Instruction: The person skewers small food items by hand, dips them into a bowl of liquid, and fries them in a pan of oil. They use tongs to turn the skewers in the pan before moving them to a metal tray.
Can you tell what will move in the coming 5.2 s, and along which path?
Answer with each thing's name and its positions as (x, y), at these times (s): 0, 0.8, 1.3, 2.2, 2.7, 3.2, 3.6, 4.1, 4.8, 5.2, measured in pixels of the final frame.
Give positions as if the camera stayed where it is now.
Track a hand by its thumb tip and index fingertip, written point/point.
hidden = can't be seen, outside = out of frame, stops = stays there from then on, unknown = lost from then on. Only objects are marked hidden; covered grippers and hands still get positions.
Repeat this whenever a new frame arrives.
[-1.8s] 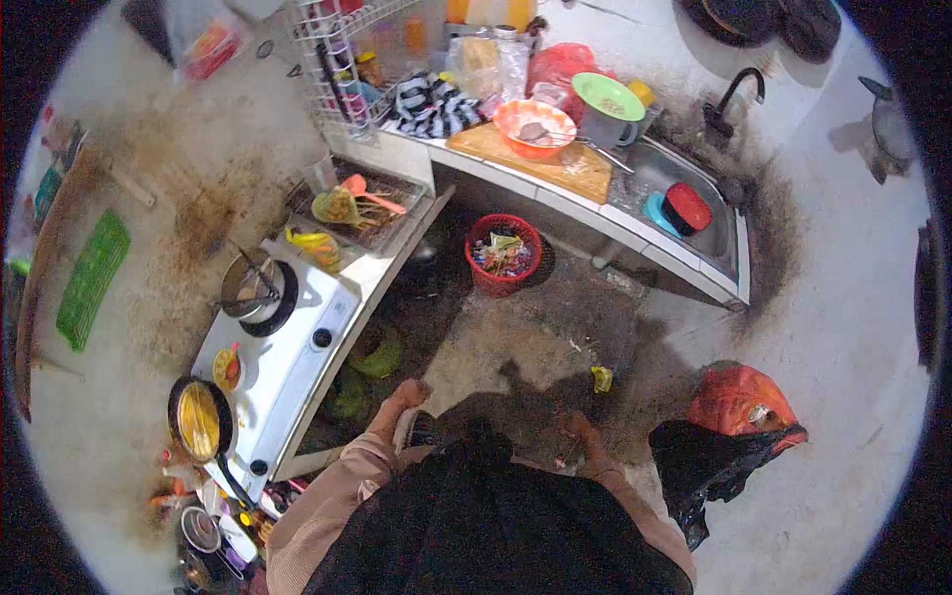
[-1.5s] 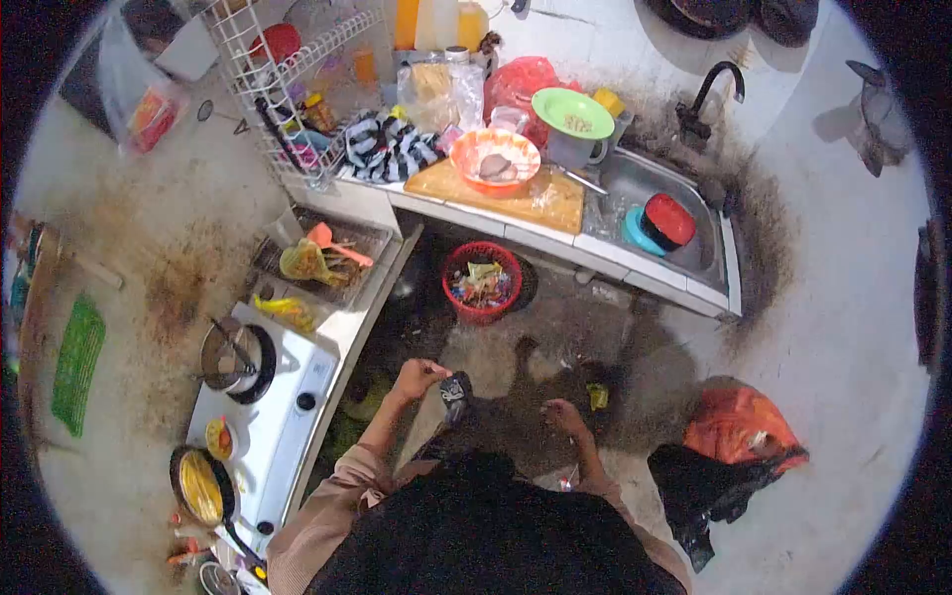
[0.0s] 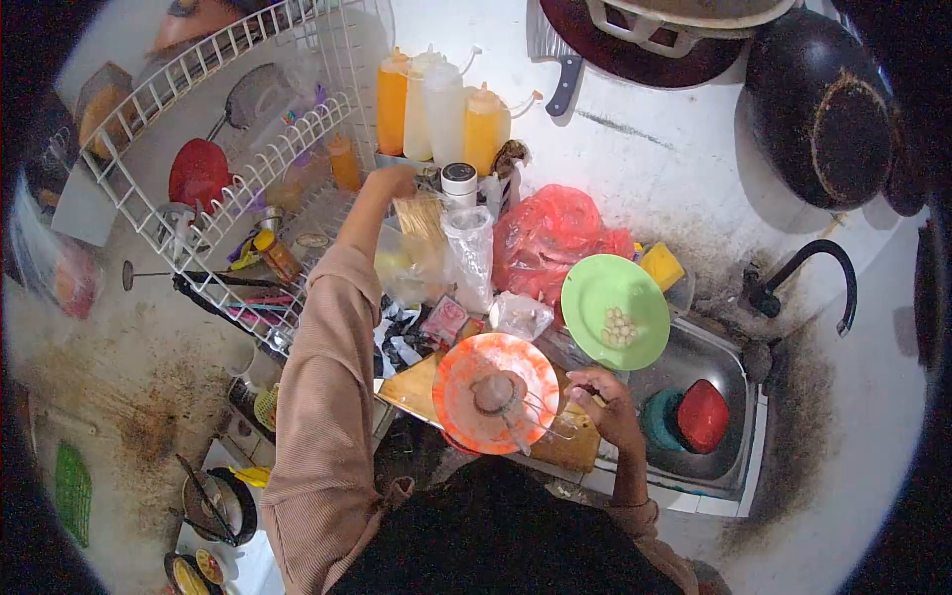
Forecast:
bamboo skewer: hidden (456, 200) (521, 283) (618, 331) (619, 328) (616, 328) (613, 319) (614, 327) (591, 325) (591, 326)
small pale food ball: hidden hidden hidden (649, 312) (647, 307) (642, 311) (639, 297) (634, 317) (582, 328) (583, 330)
left hand: (411, 190)/(405, 185) (433, 170)/(429, 187) (517, 316)/(533, 329) (588, 350)/(586, 350) (590, 349)/(589, 348) (590, 348)/(587, 349) (590, 342)/(592, 343) (592, 346)/(593, 343) (563, 343)/(558, 340) (565, 346)/(560, 344)
right hand: (573, 393)/(573, 378) (484, 263)/(499, 262) (576, 372)/(570, 363) (650, 314)/(651, 302) (649, 313)/(653, 302) (645, 316)/(643, 310) (652, 304)/(653, 281) (644, 305)/(630, 296) (639, 312)/(637, 306) (631, 323)/(634, 315)

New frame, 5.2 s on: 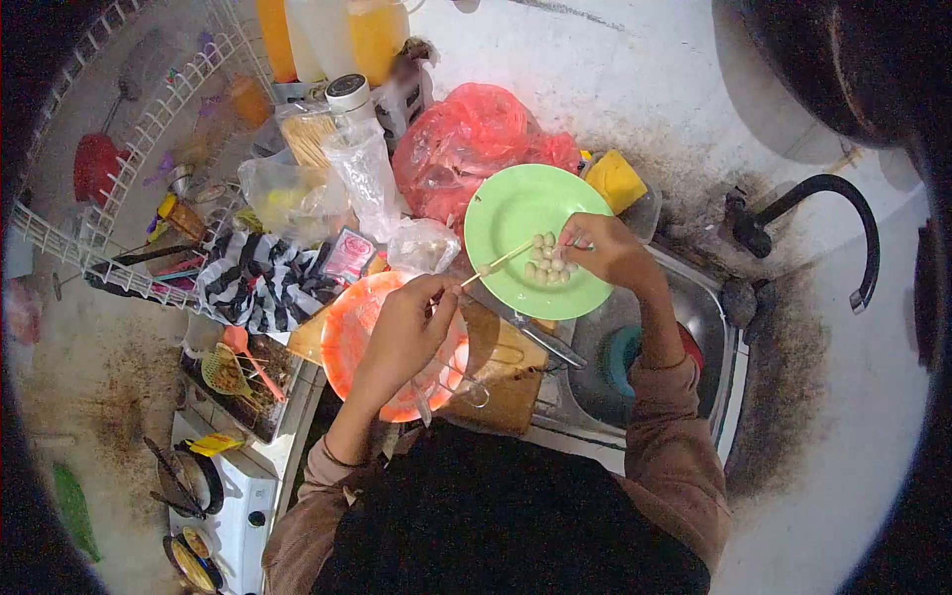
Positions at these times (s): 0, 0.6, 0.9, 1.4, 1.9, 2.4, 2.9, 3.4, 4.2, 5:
bamboo skewer: (495, 263) (513, 263) (512, 263) (513, 258) (521, 248) (514, 247) (518, 245) (499, 242) (513, 259) (520, 251)
small pale food ball: (483, 269) (501, 269) (501, 268) (505, 262) (514, 254) (516, 246) (523, 242) (500, 239) (515, 258) (525, 248)
small pale food ball: (567, 247) (563, 232) (556, 236) (549, 236) (527, 250) (528, 237) (534, 232) (510, 233) (524, 253) (534, 241)
left hand: (455, 293)/(455, 288) (470, 292)/(472, 285) (470, 291)/(471, 284) (474, 289)/(480, 277) (484, 282)/(489, 270) (481, 275)/(486, 266) (484, 282)/(489, 274) (460, 280)/(470, 275) (471, 290)/(478, 285) (480, 285)/(490, 279)
right hand: (563, 256)/(569, 244) (571, 239)/(565, 229) (564, 246)/(555, 231) (552, 242)/(543, 224) (531, 267)/(519, 240) (515, 255)/(513, 223) (524, 248)/(519, 228) (566, 213)/(550, 196) (554, 245)/(535, 217) (543, 267)/(518, 231)

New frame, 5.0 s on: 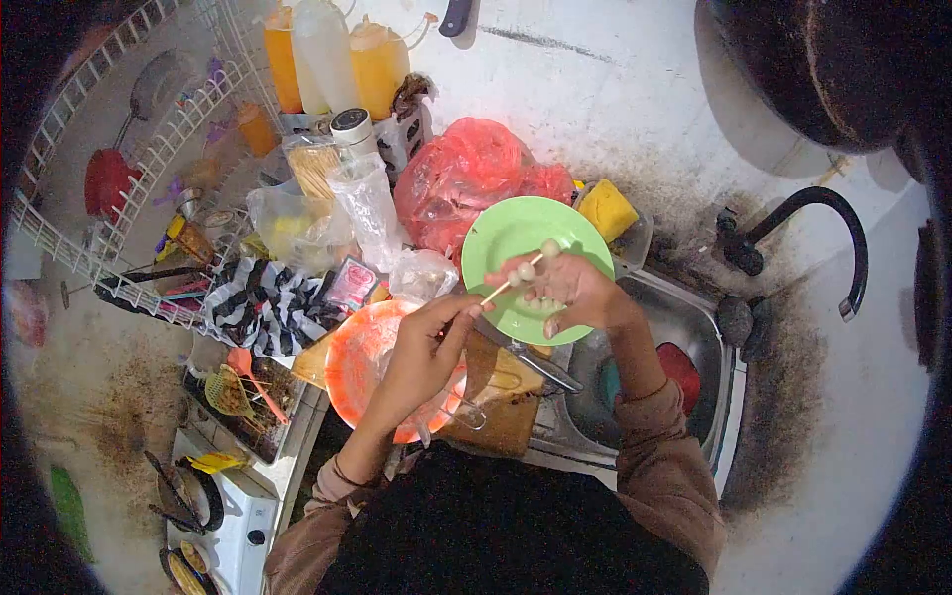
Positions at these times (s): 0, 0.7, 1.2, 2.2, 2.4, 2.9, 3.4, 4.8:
bamboo skewer: (512, 281) (498, 277) (474, 276) (494, 293) (495, 292) (454, 305) (234, 471) outside
metal tongs with black and red handles: (174, 489) (174, 489) (174, 489) (174, 489) (174, 489) (174, 489) (174, 489) (180, 520)
small pale food ball: (516, 278) (502, 272) (476, 274) (496, 289) (499, 289) (456, 301) (232, 465) outside
small pale food ball: (525, 271) (512, 262) (484, 265) (505, 284) (508, 284) (464, 291) (226, 457) outside
small pale food ball: (550, 248) (524, 247) (494, 253) (519, 274) (520, 274) (474, 276) (220, 446) outside
small pale food ball: hidden hidden (546, 258) (539, 262) (536, 264) (488, 261) (214, 435) outside
left hand: (474, 313)/(484, 307) (465, 309)/(476, 300) (444, 308)/(449, 302) (458, 321)/(463, 315) (460, 320)/(466, 311) (423, 339)/(435, 332) (246, 501)/(256, 486) outside
right hand: (534, 295)/(510, 262) (527, 299)/(511, 281) (547, 272)/(537, 250) (543, 264)/(542, 234) (540, 270)/(539, 237) (476, 335)/(453, 270) (327, 498)/(305, 470) (181, 541)/(175, 507)

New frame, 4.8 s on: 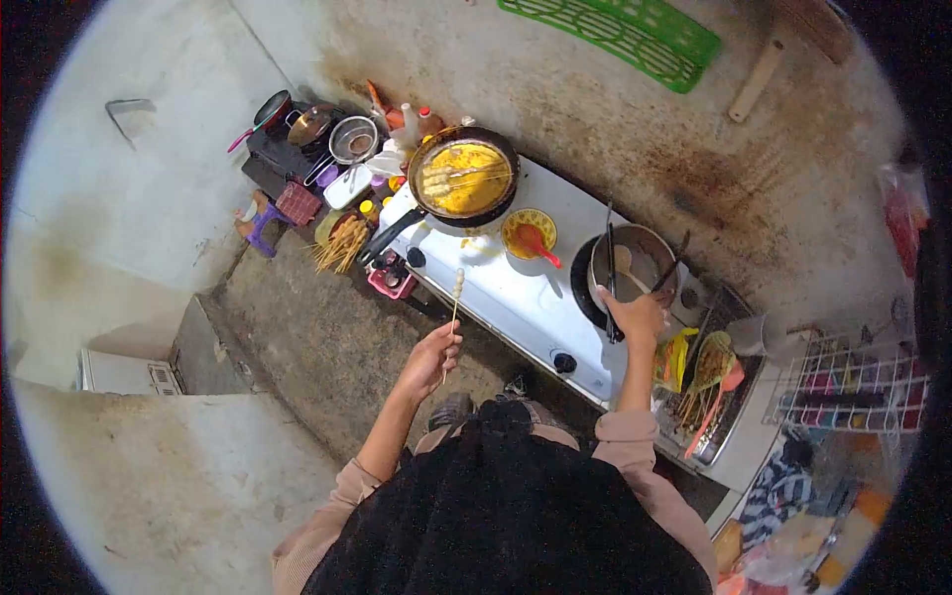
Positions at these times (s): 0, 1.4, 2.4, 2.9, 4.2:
bamboo skewer: (454, 315) (428, 213) (431, 211) (432, 209) (424, 211)
metal tongs with black and red handles: (610, 272) (488, 184) (473, 180) (476, 193) (495, 196)
left hand: (450, 333)/(458, 324) (415, 236)/(427, 238) (416, 240)/(427, 241) (419, 238)/(430, 242) (407, 245)/(418, 247)
right hand: (602, 295)/(648, 303) (486, 187)/(518, 213) (477, 182)/(503, 213) (478, 191)/(503, 220) (495, 195)/(509, 223)

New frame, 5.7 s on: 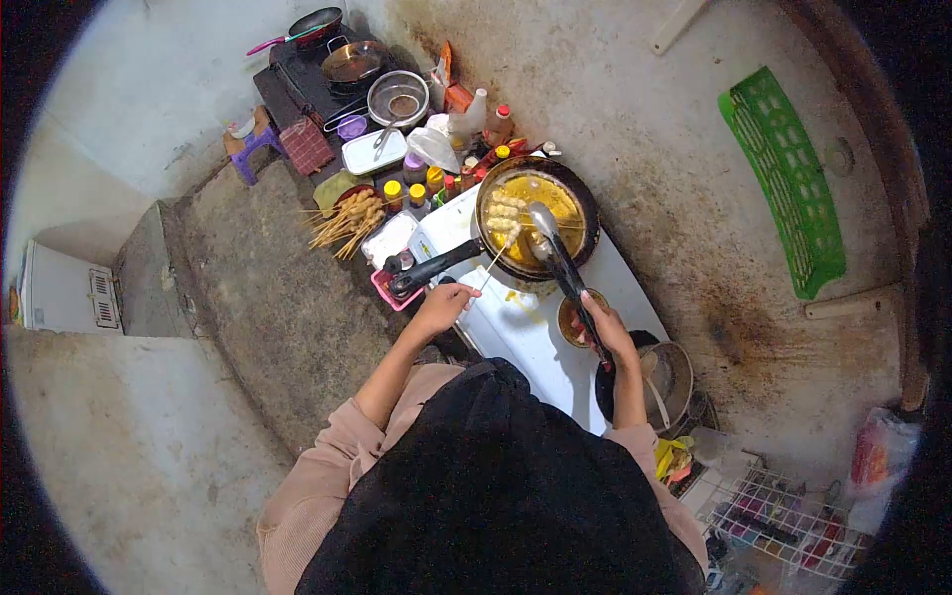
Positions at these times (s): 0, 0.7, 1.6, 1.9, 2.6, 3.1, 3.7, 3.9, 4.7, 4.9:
left hand: (466, 293)/(477, 295) (466, 293)/(477, 296) (467, 298)/(477, 300) (468, 298)/(477, 300) (476, 296)/(483, 298) stops

